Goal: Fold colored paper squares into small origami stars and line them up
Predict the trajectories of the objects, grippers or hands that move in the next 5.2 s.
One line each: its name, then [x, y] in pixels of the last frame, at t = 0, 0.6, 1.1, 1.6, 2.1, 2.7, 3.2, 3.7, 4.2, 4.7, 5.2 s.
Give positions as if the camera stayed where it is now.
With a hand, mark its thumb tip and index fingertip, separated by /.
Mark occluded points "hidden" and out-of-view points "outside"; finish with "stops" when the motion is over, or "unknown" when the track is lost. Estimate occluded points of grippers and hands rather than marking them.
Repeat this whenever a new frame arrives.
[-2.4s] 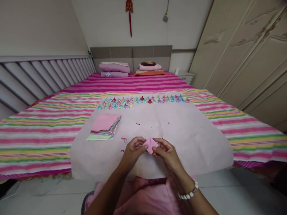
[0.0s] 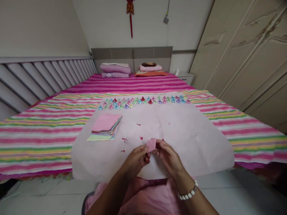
left hand: [150, 147]/[150, 151] [149, 147]/[152, 151] [152, 149]/[153, 149] [148, 146]/[151, 148] [152, 149]/[148, 142] [145, 142]/[150, 145] [153, 149]/[152, 151] [147, 145]/[148, 146] [149, 149]/[150, 148] [149, 147]/[149, 146] [151, 149]/[153, 145]
right hand: [159, 143]/[153, 141] [155, 147]/[156, 148] [153, 148]/[154, 147] [155, 150]/[154, 147] [152, 148]/[152, 150] [153, 146]/[151, 150] [155, 146]/[156, 149] [154, 145]/[153, 150] [152, 146]/[151, 148] stops

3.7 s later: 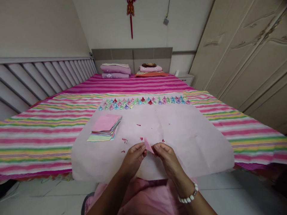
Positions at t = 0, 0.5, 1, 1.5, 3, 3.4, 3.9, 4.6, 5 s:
pink origami star: [148, 146] [151, 150] [152, 149] [151, 150] [151, 148] [150, 147] [150, 139] [147, 121] [148, 119]
left hand: [147, 146]/[148, 147] [149, 149]/[150, 149] [149, 147]/[149, 146] [151, 150]/[153, 146] [151, 143]/[152, 147] [150, 140]/[151, 148] [150, 133]/[149, 140] [147, 118]/[147, 121] [147, 119]/[145, 119]
right hand: [154, 146]/[153, 151] [153, 147]/[151, 148] [152, 148]/[153, 148] [152, 149]/[151, 147] [149, 150]/[150, 151] [147, 149]/[150, 155] [147, 140]/[149, 146] [145, 121]/[147, 127] [147, 120]/[148, 121]

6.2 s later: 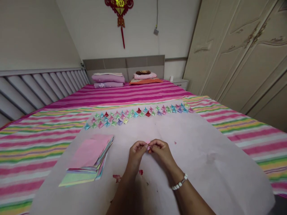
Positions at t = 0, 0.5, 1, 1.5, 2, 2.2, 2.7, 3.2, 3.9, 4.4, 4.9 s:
left hand: [147, 145]/[147, 146] [148, 144]/[146, 140] [146, 143]/[147, 148] [150, 147]/[149, 142] [149, 147]/[149, 143] [149, 146]/[149, 144] [148, 146]/[150, 146] [148, 145]/[148, 148] [145, 143]/[147, 143] [150, 147]/[150, 146] [146, 146]/[149, 146]
right hand: [151, 147]/[149, 146] [148, 144]/[149, 145] [149, 144]/[151, 146] [150, 144]/[153, 141] [150, 145]/[153, 141] [149, 145]/[152, 141] [148, 145]/[149, 145] [149, 143]/[151, 146] [150, 143]/[151, 142] [151, 140]/[152, 148] [149, 146]/[146, 146]

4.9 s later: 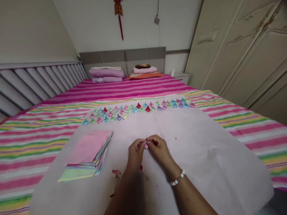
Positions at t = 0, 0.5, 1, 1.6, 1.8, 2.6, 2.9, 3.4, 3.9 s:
left hand: [146, 142]/[148, 142] [145, 143]/[147, 145] [145, 143]/[148, 145] [144, 144]/[146, 144] [142, 142]/[144, 143] [141, 145]/[145, 144] stops
right hand: [148, 141]/[146, 141] [149, 143]/[147, 145] [149, 143]/[146, 146] [149, 145]/[147, 146] [150, 145]/[148, 146] [152, 143]/[148, 145] [153, 143]/[149, 145] stops

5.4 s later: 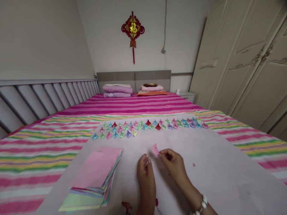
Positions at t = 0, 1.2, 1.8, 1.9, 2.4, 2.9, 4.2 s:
pink origami star: [156, 150] [140, 133] stops
right hand: [161, 154]/[160, 155] [143, 135]/[141, 135] [110, 172]/[106, 164] [105, 188]/[98, 177] [92, 204]/[92, 207] [92, 204]/[90, 203] [108, 161]/[103, 161]

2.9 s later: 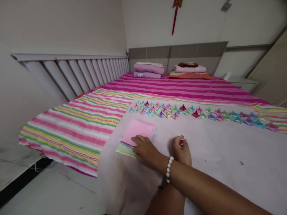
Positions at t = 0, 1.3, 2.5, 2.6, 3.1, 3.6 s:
left hand: [186, 139]/[183, 136] [189, 144]/[187, 142] stops
right hand: [135, 155]/[134, 153] [146, 130]/[142, 129] [148, 133]/[149, 137] [148, 133]/[150, 137] [149, 133]/[151, 137] [149, 129]/[151, 132]

